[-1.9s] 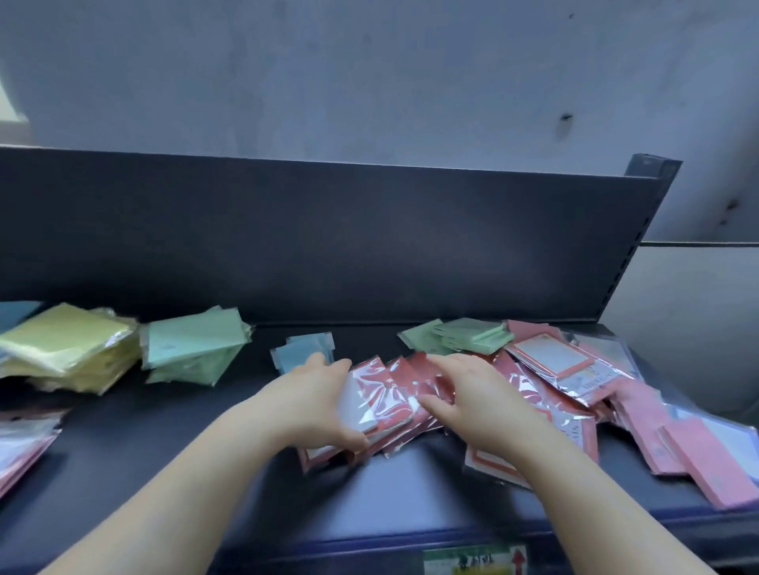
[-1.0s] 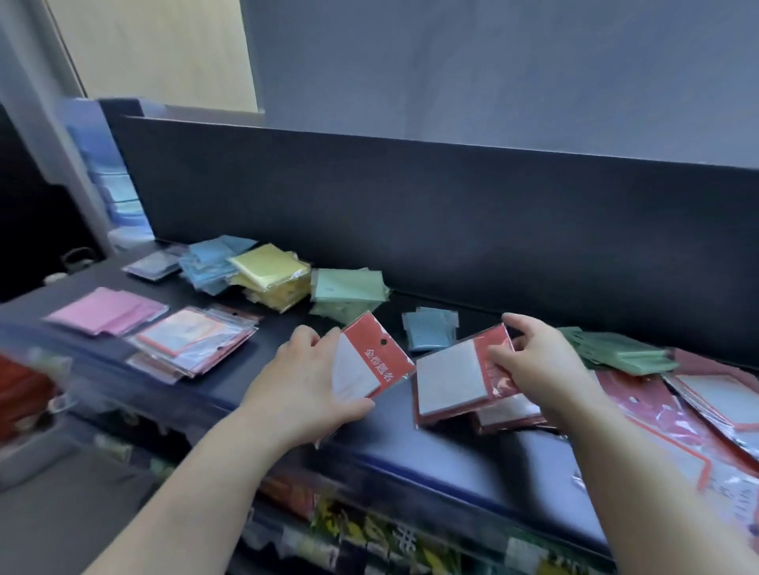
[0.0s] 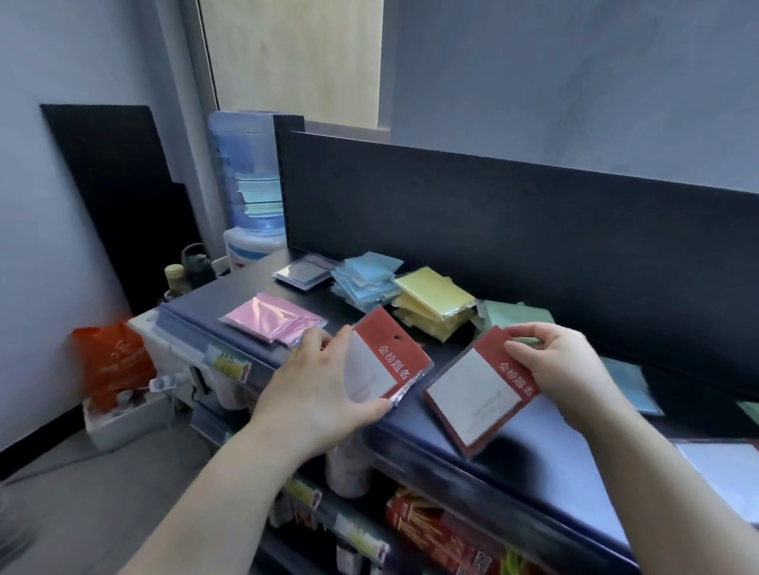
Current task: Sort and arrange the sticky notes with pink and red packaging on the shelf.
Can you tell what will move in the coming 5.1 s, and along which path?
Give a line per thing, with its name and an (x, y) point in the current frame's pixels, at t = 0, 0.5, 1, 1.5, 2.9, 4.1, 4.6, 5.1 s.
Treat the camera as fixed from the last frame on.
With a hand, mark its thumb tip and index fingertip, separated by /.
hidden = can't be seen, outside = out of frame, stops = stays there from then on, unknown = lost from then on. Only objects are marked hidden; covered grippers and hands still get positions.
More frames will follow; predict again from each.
red-header white sticky note pack: (375, 365) (440, 347) (511, 417) (486, 409) (486, 409) hidden hidden hidden
red-header white sticky note pack: (483, 389) (455, 410) (455, 410) (455, 410) (455, 410) hidden hidden hidden
red-header white sticky note pack: (723, 474) (723, 474) (723, 474) (723, 474) outside (485, 407) stops
orange-bordered sticky note pack: outside outside outside outside outside (475, 349) (374, 348) (356, 336)
left hand: (398, 394)/(355, 316) (448, 377)/(436, 298) (519, 448)/(509, 383) outside/(741, 452) outside/(746, 477) (410, 381)/(397, 333) (293, 355)/(291, 311) (401, 372)/(406, 310)
right hand: (510, 345)/(501, 335) (521, 349)/(517, 345) (658, 433)/(651, 423) outside outside (513, 369)/(500, 354) (379, 379)/(358, 368) (501, 416)/(494, 378)

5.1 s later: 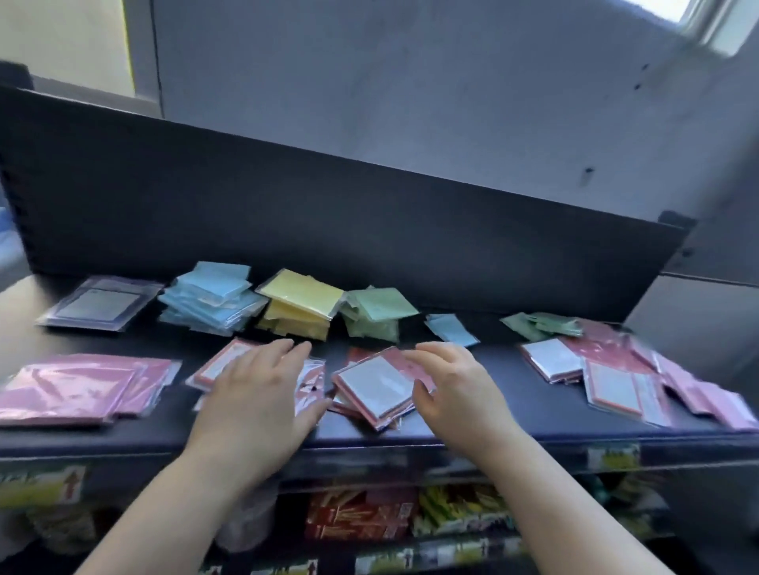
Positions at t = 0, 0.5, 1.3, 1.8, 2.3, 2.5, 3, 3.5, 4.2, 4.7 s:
red-header white sticky note pack: (562, 357) (562, 357) (555, 357) (508, 344) (330, 360) (255, 367) (127, 389) (300, 352) (417, 372) (392, 379)
orange-bordered sticky note pack: (625, 391) (625, 391) (611, 392) (566, 364) (430, 348) (371, 353) (279, 362) (280, 367) (282, 373) (282, 373)
left hand: (335, 384)/(311, 321) (561, 398)/(541, 341) (579, 387)/(540, 350) (535, 373)/(502, 337) (363, 394)/(297, 326) (284, 402)/(198, 328) (158, 433)/(39, 376) (319, 389)/(254, 313) (476, 385)/(431, 340) (617, 379)/(580, 335)
right hand: (419, 386)/(402, 358) (600, 399)/(595, 367) (646, 397)/(635, 361) (597, 351)/(595, 334) (469, 335)/(469, 322) (412, 338)/(410, 326) (325, 341)/(318, 331) (404, 343)/(390, 330) (529, 371)/(521, 352) (636, 372)/(622, 347)

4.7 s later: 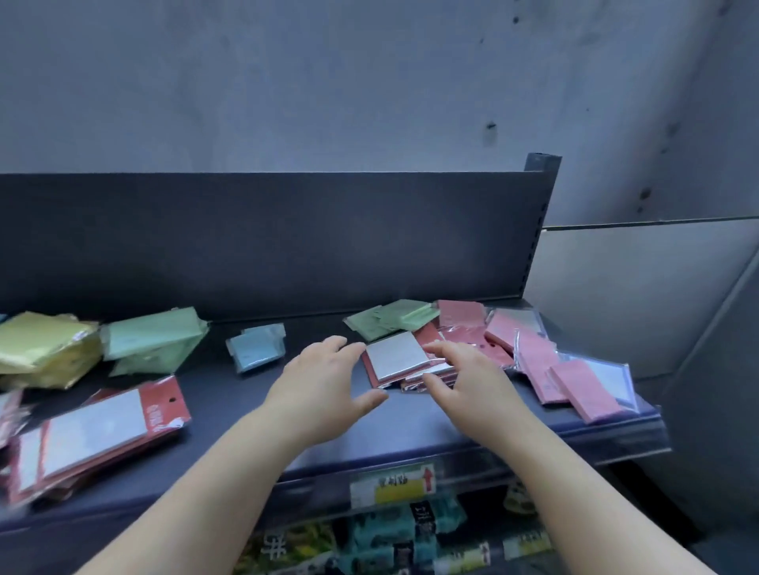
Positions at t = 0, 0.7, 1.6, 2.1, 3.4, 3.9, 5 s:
green sticky note pad: (406, 313) (416, 311) (389, 296) (320, 331) outside outside (158, 337)
pink sticky note pad: (510, 332) (512, 331) (464, 316) (384, 322) outside outside hidden
left hand: (389, 384)/(366, 331) (422, 316)/(397, 304) (391, 312)/(386, 291) (330, 355)/(302, 289) outside outside (148, 358)/(151, 321)
right hand: (426, 369)/(421, 338) (504, 338)/(517, 307) (440, 329)/(471, 285) (357, 354)/(389, 284) outside outside (162, 437)/(213, 362)

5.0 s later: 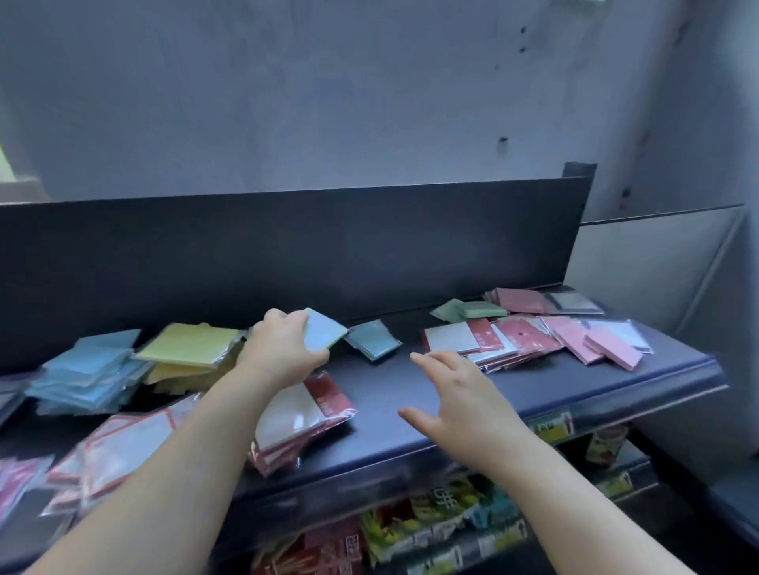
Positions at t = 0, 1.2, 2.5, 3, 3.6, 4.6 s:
green sticky note pad: (320, 331) (305, 320) (285, 321) stops
blue sticky note pad: hidden (362, 336) (352, 350) (101, 370) (92, 350) hidden
blue sticky note pad: (374, 339) (366, 339) (398, 339) (230, 351) (128, 338) (79, 353)
left hand: (323, 348)/(306, 319) (310, 323)/(296, 302) (363, 361)/(339, 329) (104, 387)/(84, 351) (89, 357)/(85, 336) (165, 362)/(165, 327)
right hand: (395, 399)/(407, 340) (353, 353)/(364, 323) (403, 354)/(395, 319) (226, 366)/(220, 327) (110, 352)/(122, 314) (195, 371)/(210, 320)

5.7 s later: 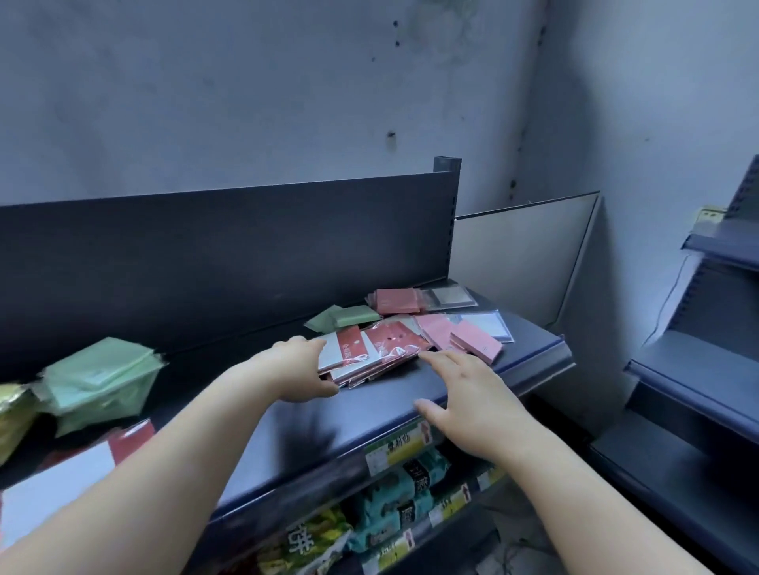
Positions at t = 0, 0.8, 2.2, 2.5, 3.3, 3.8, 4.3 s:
red-header white sticky note pack: (338, 350) (329, 355) outside (52, 433) (85, 473) stops
red-header white sticky note pack: (377, 349) (366, 359) (126, 444) (125, 475) hidden hidden hidden
left hand: (338, 389)/(323, 344) (327, 385)/(315, 349) outside (35, 487)/(7, 393) (224, 462)/(219, 380) (416, 408)/(387, 355) (394, 354)/(369, 321)
right hand: (411, 393)/(414, 340) (379, 339)/(381, 313) (170, 409)/(151, 393) (154, 436)/(118, 447) (281, 419)/(287, 381) (443, 376)/(440, 338) (452, 339)/(446, 311)

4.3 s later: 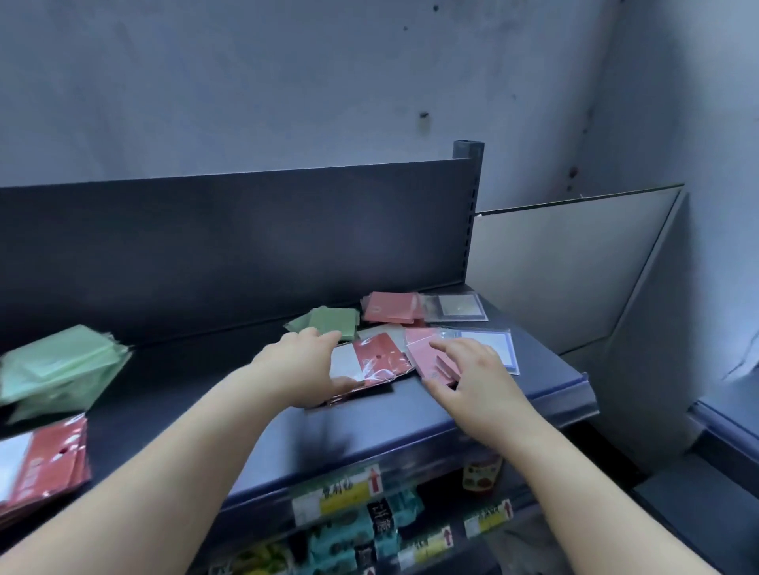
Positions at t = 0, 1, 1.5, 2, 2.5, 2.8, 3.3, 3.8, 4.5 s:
green sticky note pad: (333, 321) (330, 323) (288, 358) (118, 468) outside outside outside outside outside
pink sticky note pad: (393, 307) (382, 307) (346, 322) (215, 397) outside outside outside outside outside
left hand: (355, 378)/(339, 333) (323, 344)/(326, 305) (297, 389)/(270, 362) (133, 508)/(87, 440) outside outside outside outside outside
right hand: (424, 369)/(426, 332) (378, 322)/(379, 291) (344, 340)/(351, 307) (204, 433)/(219, 374) outside outside outside outside (26, 451)/(81, 363)

